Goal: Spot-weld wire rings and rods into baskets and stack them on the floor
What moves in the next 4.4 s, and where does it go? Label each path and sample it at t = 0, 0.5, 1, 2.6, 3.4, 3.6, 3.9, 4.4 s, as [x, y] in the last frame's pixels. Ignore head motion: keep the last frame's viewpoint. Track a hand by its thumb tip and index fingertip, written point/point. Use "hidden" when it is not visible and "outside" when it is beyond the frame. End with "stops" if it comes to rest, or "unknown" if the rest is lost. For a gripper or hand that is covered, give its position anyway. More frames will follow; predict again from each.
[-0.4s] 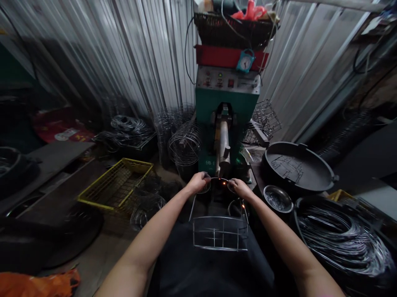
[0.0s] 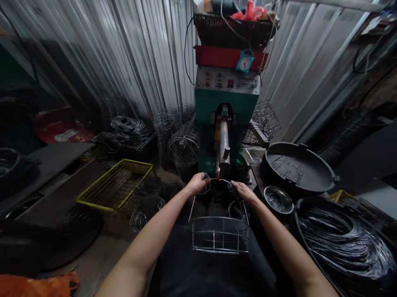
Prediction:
wire basket with arched handle: [220, 226] [219, 226] [217, 228] [210, 235] [203, 239] [207, 239] [201, 224] [202, 217]
left hand: [210, 180]/[210, 182] [211, 179]/[211, 181] [210, 181]/[209, 183] [189, 243]/[189, 244] [194, 252]/[194, 244] [197, 251]/[197, 241] [199, 229]/[195, 224] [198, 221]/[194, 215]
right hand: [231, 182]/[231, 190] [232, 184]/[233, 189] [232, 184]/[232, 192] [236, 200]/[230, 201] [273, 205]/[273, 203] [274, 205]/[273, 204] [264, 201]/[263, 200] unknown

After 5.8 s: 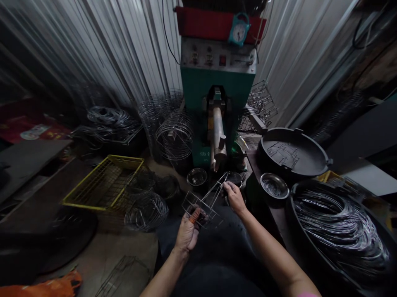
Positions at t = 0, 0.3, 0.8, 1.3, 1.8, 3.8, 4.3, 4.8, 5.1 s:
wire basket with arched handle: [203, 206] [203, 206] [203, 200] [202, 195] [201, 194] [238, 208] [190, 218] [199, 230] [191, 227]
small wire piece: [222, 185] [220, 186] [220, 179] [220, 173] [219, 174] hidden hidden hidden hidden
left hand: [200, 210]/[197, 207] [199, 209]/[196, 206] [200, 202]/[196, 200] [203, 194]/[199, 194] [202, 192]/[199, 191] unknown
right hand: [224, 183]/[223, 190] [222, 184]/[222, 191] [222, 178]/[221, 184] [222, 173]/[223, 178] [221, 171]/[220, 175] [259, 205]/[257, 201] [268, 190]/[268, 187] [273, 189]/[272, 188] [261, 196]/[260, 197]

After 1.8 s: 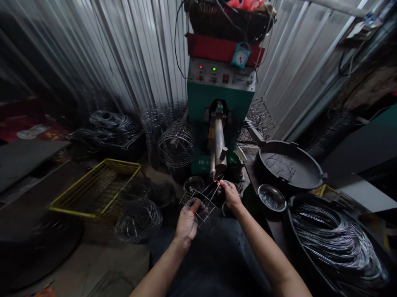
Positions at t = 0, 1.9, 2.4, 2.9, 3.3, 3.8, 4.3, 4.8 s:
wire basket with arched handle: [200, 203] [236, 218] [187, 228] [196, 241] [188, 238] [184, 232] [194, 239] [196, 236]
small wire piece: hidden hidden hidden hidden [261, 207] [239, 237] [217, 217] [212, 211]
right hand: [220, 179]/[219, 184] [258, 215]/[255, 212] [266, 201]/[265, 198] [271, 200]/[269, 199] [259, 207]/[258, 208] [241, 242]/[239, 243] [217, 216]/[217, 221] [213, 210]/[213, 218]

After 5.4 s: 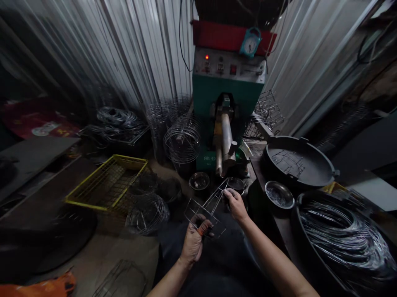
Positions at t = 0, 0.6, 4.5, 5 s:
wire basket with arched handle: [207, 214] [209, 200] [141, 214] [141, 214]
small wire piece: [222, 190] [225, 179] hidden hidden
left hand: [209, 222]/[203, 217] [214, 207]/[208, 205] unknown
right hand: [225, 190]/[224, 196] [228, 180]/[227, 185] unknown

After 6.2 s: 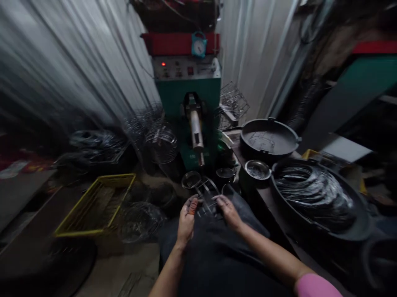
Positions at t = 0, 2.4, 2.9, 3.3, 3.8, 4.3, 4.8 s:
round wire basket: [205, 198] hidden [188, 199] [196, 203] [189, 203] [190, 191] [194, 182]
U-shaped wire handle: hidden [289, 162] [211, 196] [212, 205] [215, 194] [214, 188] [211, 180]
right hand: [217, 200]/[210, 200] [306, 166]/[297, 165] [222, 189]/[220, 190] [220, 197]/[218, 199] [227, 177]/[224, 175] [229, 168]/[227, 168] [216, 169]/[213, 170]

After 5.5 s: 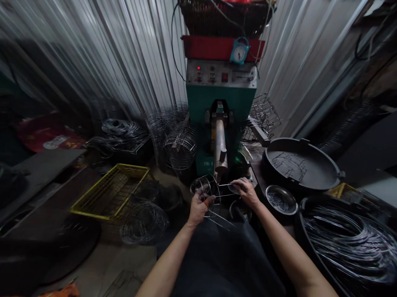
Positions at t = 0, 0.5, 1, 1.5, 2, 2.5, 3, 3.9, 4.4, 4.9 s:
round wire basket: [207, 192] [206, 191] [206, 192] [208, 198] [208, 197] [207, 196] [208, 194] [208, 206] [206, 226] [204, 251]
U-shaped wire handle: [226, 198] [226, 198] [225, 197] [229, 202] [228, 192] [227, 190] [228, 188] [236, 198] [245, 224] [229, 233]
left hand: [214, 196]/[208, 185] [214, 194]/[209, 183] [214, 193]/[209, 183] [211, 191]/[209, 182] [211, 189]/[209, 184] [211, 186]/[209, 182] [211, 183]/[208, 180] [213, 188]/[211, 186] unknown
right hand: [234, 184]/[230, 185] [233, 182]/[230, 183] [234, 182]/[230, 182] [226, 205]/[221, 203] [235, 190]/[233, 189] [234, 186]/[232, 186] [233, 183]/[231, 183] [249, 202]/[246, 197] [245, 246]/[248, 224] [252, 218]/[255, 212]

